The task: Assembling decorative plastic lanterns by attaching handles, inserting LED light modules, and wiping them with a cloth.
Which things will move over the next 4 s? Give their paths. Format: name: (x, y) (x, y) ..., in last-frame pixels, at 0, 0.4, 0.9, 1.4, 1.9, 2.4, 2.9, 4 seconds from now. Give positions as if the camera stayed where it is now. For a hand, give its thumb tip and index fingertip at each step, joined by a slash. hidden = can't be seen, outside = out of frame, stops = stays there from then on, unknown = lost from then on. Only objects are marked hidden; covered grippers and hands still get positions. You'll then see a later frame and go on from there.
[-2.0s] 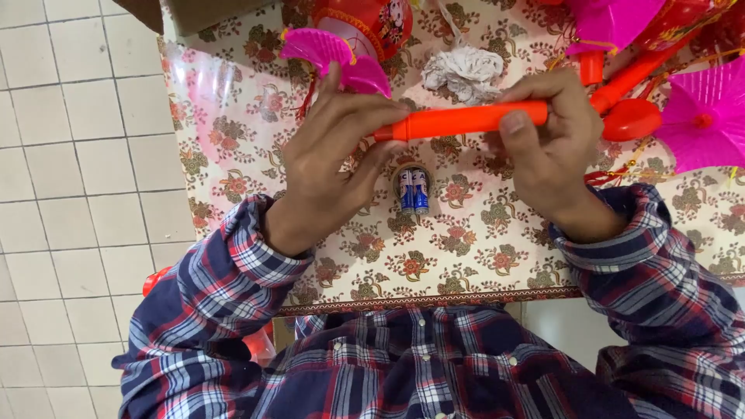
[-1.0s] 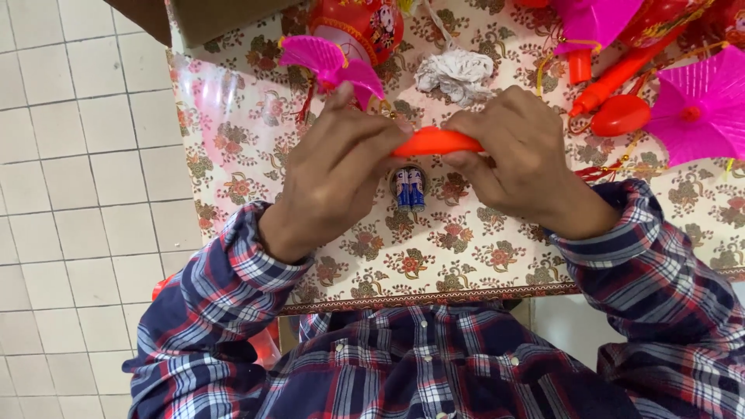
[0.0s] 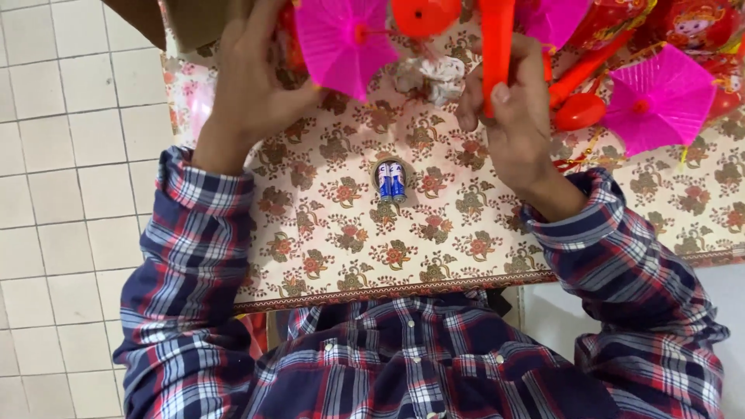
red lantern with pink canopy: (320, 35) (301, 66) (323, 71) (354, 96) (375, 105) (371, 112) (365, 94) (363, 103)
orange lantern handle: (496, 47) (466, 30) outside stops
crumpled white cloth: (432, 78) (432, 78) (432, 78) (445, 84) (398, 135) (421, 97) (397, 122) (407, 96)
left hand: (347, 71)/outside (236, 21)/(321, 19) (281, 62)/(341, 47) (358, 105)/(346, 80) (368, 119)/(353, 57) (362, 115)/(352, 58) (321, 67)/(378, 83) (350, 93)/(345, 58)
right hand: (497, 86)/(487, 54) (465, 57)/(476, 39) (443, 77)/(439, 47) (457, 111)/(468, 96) (386, 138)/(418, 180) (411, 106)/(423, 86) (384, 141)/(386, 129) (402, 115)/(415, 92)

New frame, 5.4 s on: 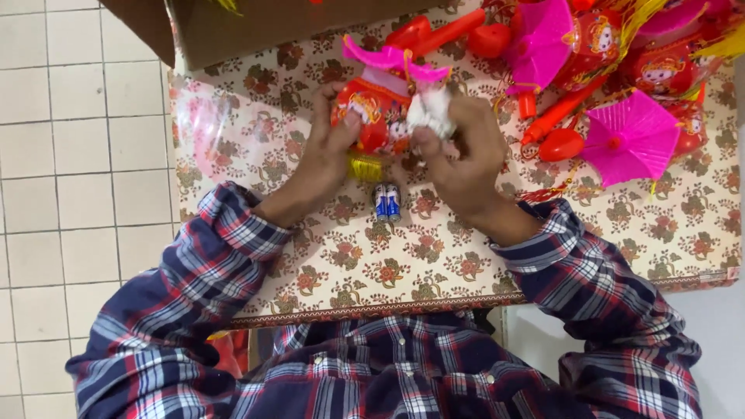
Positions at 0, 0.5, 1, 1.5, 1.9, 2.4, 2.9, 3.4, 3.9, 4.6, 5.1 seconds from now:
red lantern with pink canopy: (376, 114) (375, 129) (357, 116) (359, 112) (364, 124) (371, 130) (377, 141) (380, 136) (395, 150) (392, 166) (389, 163)
crumpled white cloth: (431, 112) (430, 156) (433, 121) (446, 142) (432, 129) (479, 101) (448, 112) (475, 95) (490, 119) (470, 142) (477, 138)
left hand: (358, 117)/(360, 85) (351, 117)/(363, 78) (356, 129)/(352, 72) (365, 135)/(351, 72) (380, 146)/(355, 86) (401, 156)/(368, 96) (409, 179)/(391, 115) (399, 179)/(386, 122) (405, 201)/(405, 138) (391, 219)/(395, 154) (391, 210)/(396, 154)
right hand: (423, 129)/(435, 117) (409, 156)/(416, 146) (423, 143)/(433, 127) (451, 149)/(441, 142) (422, 148)/(433, 140) (483, 90)/(491, 87) (442, 120)/(451, 112) (472, 120)/(489, 97) (494, 129)/(507, 121) (459, 149)/(474, 132) (454, 126)/(467, 122)

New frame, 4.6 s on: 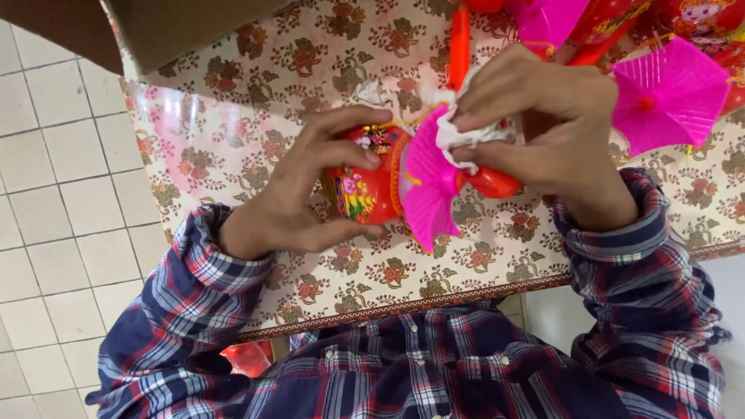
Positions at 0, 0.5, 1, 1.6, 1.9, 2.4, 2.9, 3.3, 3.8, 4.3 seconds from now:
red lantern with pink canopy: (372, 175) (369, 171) (340, 130) (355, 141) (334, 131) (315, 105) (289, 87) (298, 108) (331, 95) (359, 85)
orange lantern handle: (460, 47) (460, 47) (460, 47) (460, 47) (460, 47) (460, 47) (460, 47) (453, 69) (412, 129) (437, 134)
crumpled white cloth: (464, 132) (472, 122) (462, 81) (452, 112) (489, 86) (433, 127) (414, 176) stops
left hand: (379, 233)/(373, 163) (378, 223)/(375, 161) (377, 178)/(345, 159) (381, 186)/(355, 164) (371, 170)/(322, 104) (343, 125)/(287, 63) (255, 89)/(228, 51) (247, 114)/(234, 61) (243, 92)/(293, 69) (323, 125)/(276, 47)
right hand: (450, 146)/(466, 125) (443, 114)/(458, 108) (466, 83)/(479, 58) (444, 93)/(447, 98) (506, 81)/(511, 65) (416, 170)/(429, 158) (434, 112)/(434, 107) (427, 61)/(440, 22) (431, 99)/(454, 58) (423, 137)/(449, 45)

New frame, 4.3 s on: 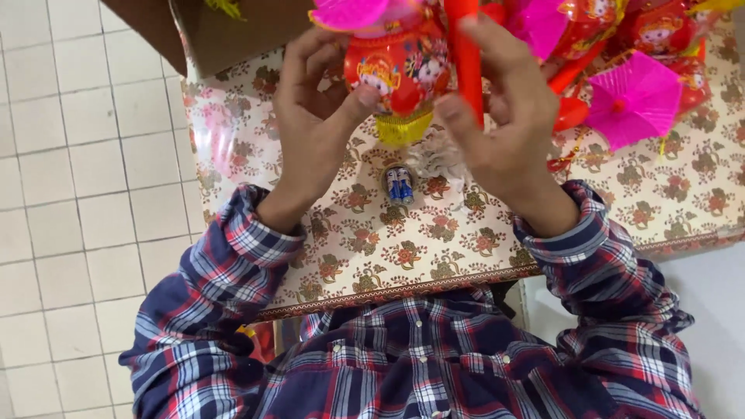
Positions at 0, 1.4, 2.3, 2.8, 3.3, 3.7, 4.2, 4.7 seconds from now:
red lantern with pink canopy: (398, 64) outside outside (735, 60) stops
orange lantern handle: (467, 64) outside outside (713, 131) stops
red lantern with pink canopy: hidden hidden hidden hidden outside (284, 82) (254, 84) (295, 48)
orange lantern handle: hidden hidden hidden hidden hidden outside (537, 76) (542, 94)
orange handle cap: hidden hidden hidden hidden hidden hidden (502, 68) (487, 83)
left hand: (373, 87)/(343, 31) (734, 59)/(727, 62) (628, 72)/(592, 68) (311, 10)/outside (296, 9)/outside (315, 130)/(259, 47) (300, 121)/(211, 39) (301, 87)/(283, 10)
right hand: (449, 93)/(468, 27) outside outside (364, 15)/outside (324, 6)/outside (374, 108)/(367, 6) (478, 87)/(494, 72) (511, 92)/(475, 73)

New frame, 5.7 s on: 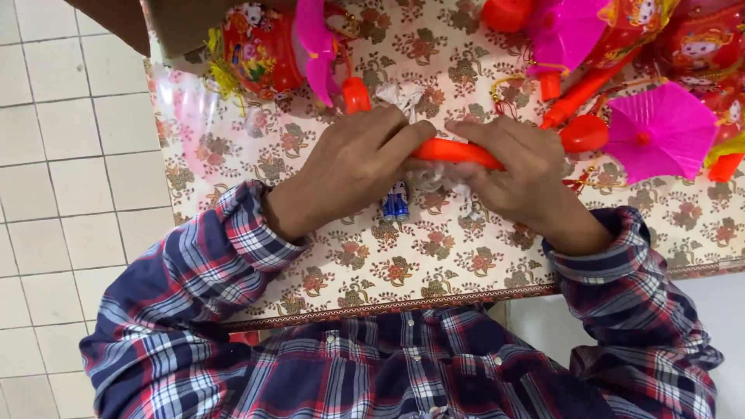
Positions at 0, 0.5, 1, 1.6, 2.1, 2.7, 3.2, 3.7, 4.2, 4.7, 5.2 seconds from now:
orange lantern handle: (456, 152) (465, 146) (461, 141) (454, 136) (473, 137) (413, 154) (421, 151) (432, 164) (438, 169) (440, 191) (505, 150)
blue and white battery: (389, 204) (389, 204) (389, 204) (389, 204) (389, 204) (426, 198) (462, 192) (466, 192) (469, 192) (421, 234) (487, 135)
blue and white battery: (400, 201) (400, 201) (400, 201) (400, 201) (400, 201) (436, 192) (471, 183) (450, 178) hidden hidden hidden
left hand: (436, 164)/(423, 136) (437, 161)/(431, 132) (432, 156)/(432, 129) (424, 144)/(424, 116) (438, 156)/(445, 100) (398, 171)/(427, 157) (421, 169)/(434, 140) (436, 186)/(439, 157) (436, 191)/(443, 165) (411, 239)/(452, 210) (421, 165)/(427, 113)
right hand: (456, 173)/(454, 130) (451, 166)/(457, 119) (461, 147)/(449, 124) (445, 148)/(447, 123) (459, 156)/(482, 127) (400, 203)/(391, 204) (480, 204)/(483, 177) (444, 186)/(449, 162) (470, 217)/(498, 211) (420, 194)/(450, 155) (489, 175)/(479, 157)

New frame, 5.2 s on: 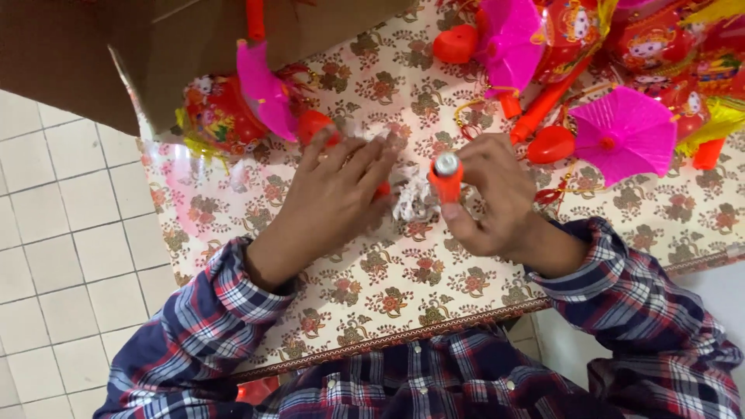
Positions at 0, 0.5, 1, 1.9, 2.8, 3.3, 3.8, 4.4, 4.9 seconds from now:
orange lantern handle: (447, 184) (442, 178) (440, 163) (436, 181) (426, 145) (419, 147) (421, 152) (420, 172) (412, 196)
orange handle cap: (381, 190) (352, 158) (367, 173) (377, 185) (356, 161) (353, 158) (354, 159) (363, 168) (372, 198)
blue and white battery: (446, 164) (392, 181) hidden hidden hidden hidden hidden hidden hidden
left hand: (396, 197)/(393, 149) (370, 173)/(360, 141) (379, 183)/(377, 158) (393, 192)/(393, 173) (371, 170)/(366, 143) (373, 168)/(365, 139) (368, 168)/(359, 150) (378, 176)/(369, 157) (396, 213)/(377, 186)
right hand: (450, 204)/(444, 185) (458, 188)/(434, 168) (443, 161)/(428, 153) (456, 156)/(455, 150) (474, 143)/(458, 122) (459, 147)/(456, 126) (436, 162)/(445, 134) (416, 183)/(414, 154) (430, 181)/(434, 215)

